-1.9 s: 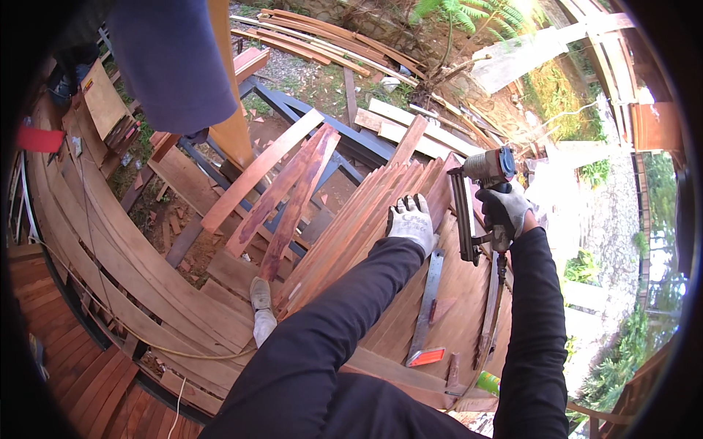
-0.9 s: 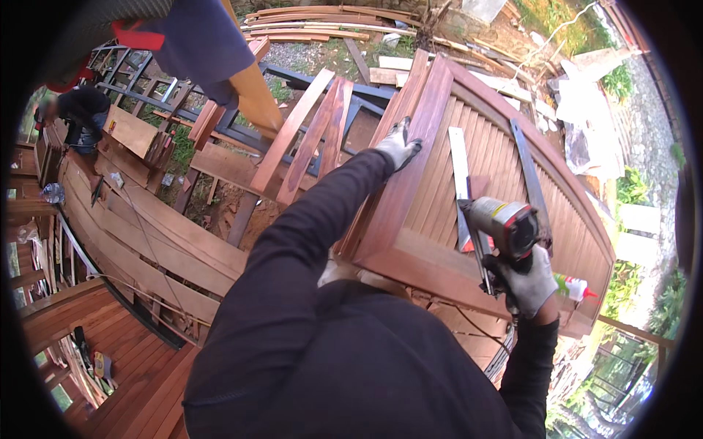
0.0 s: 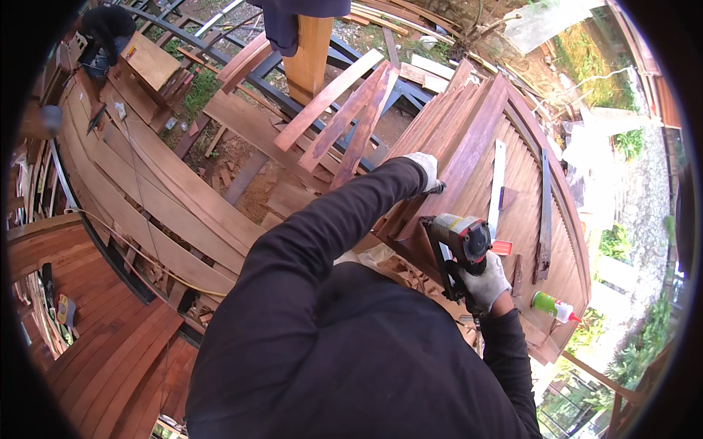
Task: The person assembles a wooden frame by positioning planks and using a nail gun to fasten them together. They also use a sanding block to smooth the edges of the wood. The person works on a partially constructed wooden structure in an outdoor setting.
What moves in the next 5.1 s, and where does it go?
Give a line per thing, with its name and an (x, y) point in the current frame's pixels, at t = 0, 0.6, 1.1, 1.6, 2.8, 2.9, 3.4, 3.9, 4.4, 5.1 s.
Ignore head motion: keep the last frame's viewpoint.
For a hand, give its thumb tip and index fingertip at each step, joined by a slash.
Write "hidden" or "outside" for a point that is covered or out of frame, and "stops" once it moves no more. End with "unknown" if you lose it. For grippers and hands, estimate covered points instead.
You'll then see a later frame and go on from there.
pneumatic nail gun with air hose: (459, 247) (458, 247) (498, 246) (499, 148) (508, 163) (515, 176) (484, 329) (457, 339) (442, 337) (436, 334)
left hand: (443, 189)/(425, 178) (440, 195)/(425, 185) (463, 183)/(448, 141) (460, 180)/(441, 135) (462, 179)/(444, 134) (463, 177)/(441, 133) (381, 217)/(376, 236) (392, 214)/(387, 220) (389, 207)/(381, 212) (384, 207)/(372, 208)
right hand: (455, 265)/(454, 252) (454, 264)/(454, 252) (486, 256)/(492, 245) (496, 153)/(496, 160) (503, 173)/(505, 176) (509, 187)/(513, 185) (466, 344)/(475, 338) (441, 350)/(444, 349) (429, 350)/(441, 341) (424, 347)/(436, 338)

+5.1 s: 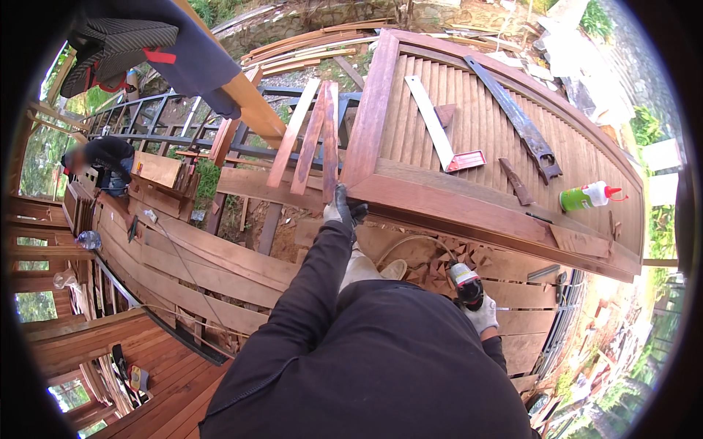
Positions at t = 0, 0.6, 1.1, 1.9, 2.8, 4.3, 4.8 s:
pneumatic nail gun with air hose: (465, 284) (459, 281) (459, 284) (437, 289) (432, 274) (372, 253) (368, 240)
left hand: (340, 182)/(343, 191) (333, 190)/(343, 194) (340, 202)/(335, 171) (343, 202)/(351, 166) (355, 170)/(363, 160) (362, 159)/(372, 158) (366, 165)/(373, 158)
right hand: (457, 303)/(468, 289) (452, 298)/(461, 284) (453, 300)/(461, 288) (423, 309)/(437, 294) (409, 275)/(417, 268) (383, 278)/(374, 250) (383, 260)/(369, 233)

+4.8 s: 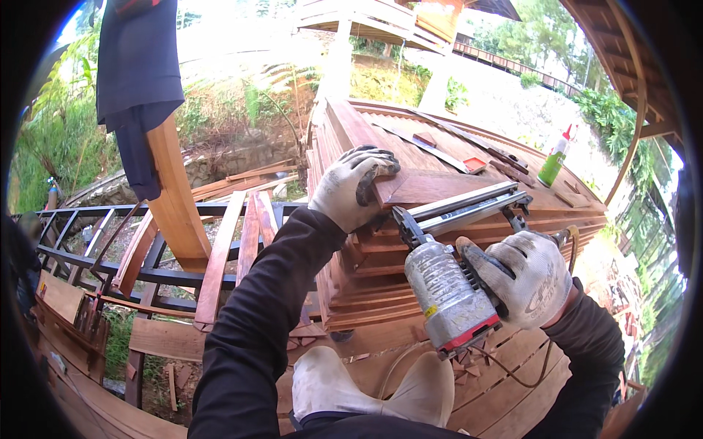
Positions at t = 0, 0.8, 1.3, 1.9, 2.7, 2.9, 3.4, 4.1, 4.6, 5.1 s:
pneumatic nail gun with air hose: (453, 274) (454, 280) (454, 283) (456, 282) (472, 303) (487, 342) (478, 365) (444, 388) hidden hidden
left hand: (377, 195)/(392, 169) (387, 201)/(394, 168) (389, 203)/(379, 168) (393, 202)/(379, 168) (387, 198)/(377, 165) (368, 198)/(374, 165) (373, 212)/(383, 181) (360, 208)/(369, 186) unknown
right hand: (488, 296)/(463, 243) (481, 300)/(466, 247) (479, 306)/(467, 253) (480, 302)/(470, 253) (485, 332)/(488, 274) (485, 363)/(505, 326) (471, 372)/(478, 365) (436, 397)/(441, 400) (416, 363)/(423, 364) (413, 357)/(419, 356)

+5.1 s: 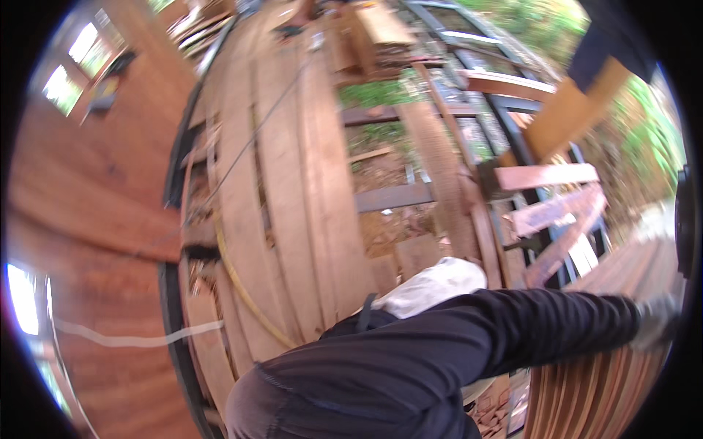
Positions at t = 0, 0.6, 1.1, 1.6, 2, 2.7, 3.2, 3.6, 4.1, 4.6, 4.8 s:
pneumatic nail gun with air hose: hidden (425, 423) outside hidden hidden hidden hidden hidden hidden hidden hidden
right hand: (465, 395)/(463, 399) (412, 420)/(409, 423) outside outside unknown

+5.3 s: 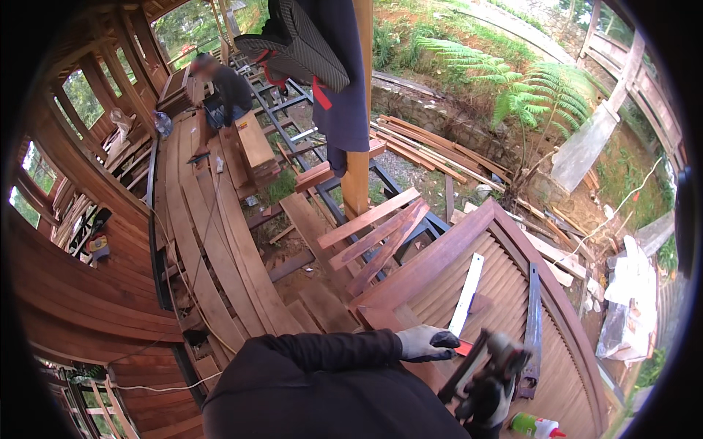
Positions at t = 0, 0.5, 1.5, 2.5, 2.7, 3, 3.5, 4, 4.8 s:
pneumatic nail gun with air hose: (489, 368) (465, 307) (414, 254) (448, 217) (448, 213) (456, 208) (460, 208) stops
left hand: (452, 353)/(456, 344) (449, 320)/(454, 315) (407, 249)/(411, 255) (439, 207)/(446, 213) (441, 203)/(450, 210) (449, 200)/(456, 207) (455, 202)/(463, 209) (457, 199)/(463, 208) (458, 197)/(462, 205)
right hand: (490, 378)/(488, 368) (450, 323)/(461, 303) (436, 329)/(455, 311) (492, 219)/(506, 223) (488, 215)/(504, 222) (496, 222)/(502, 224) stops

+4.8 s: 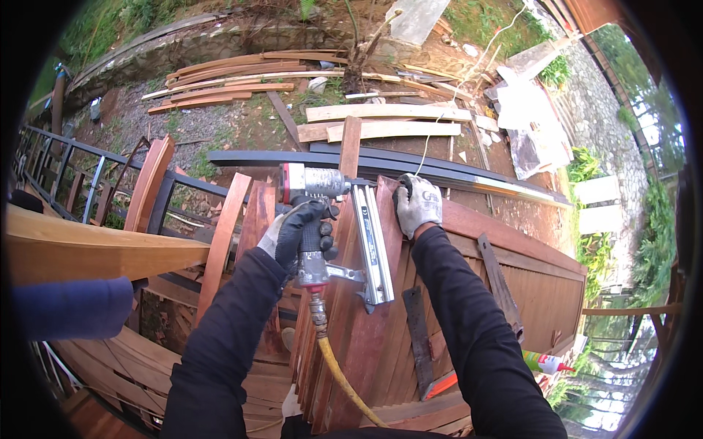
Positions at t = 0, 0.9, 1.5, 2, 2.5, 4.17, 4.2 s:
pneumatic nail gun with air hose: (330, 215) (328, 214) (327, 215) (327, 214) (327, 215) (226, 424) (244, 438)
left hand: (317, 206)/(331, 210) (317, 204)/(334, 211) (317, 203)/(331, 213) (317, 203)/(332, 215) (314, 203)/(331, 215) outside/(222, 428) outside/(232, 434)

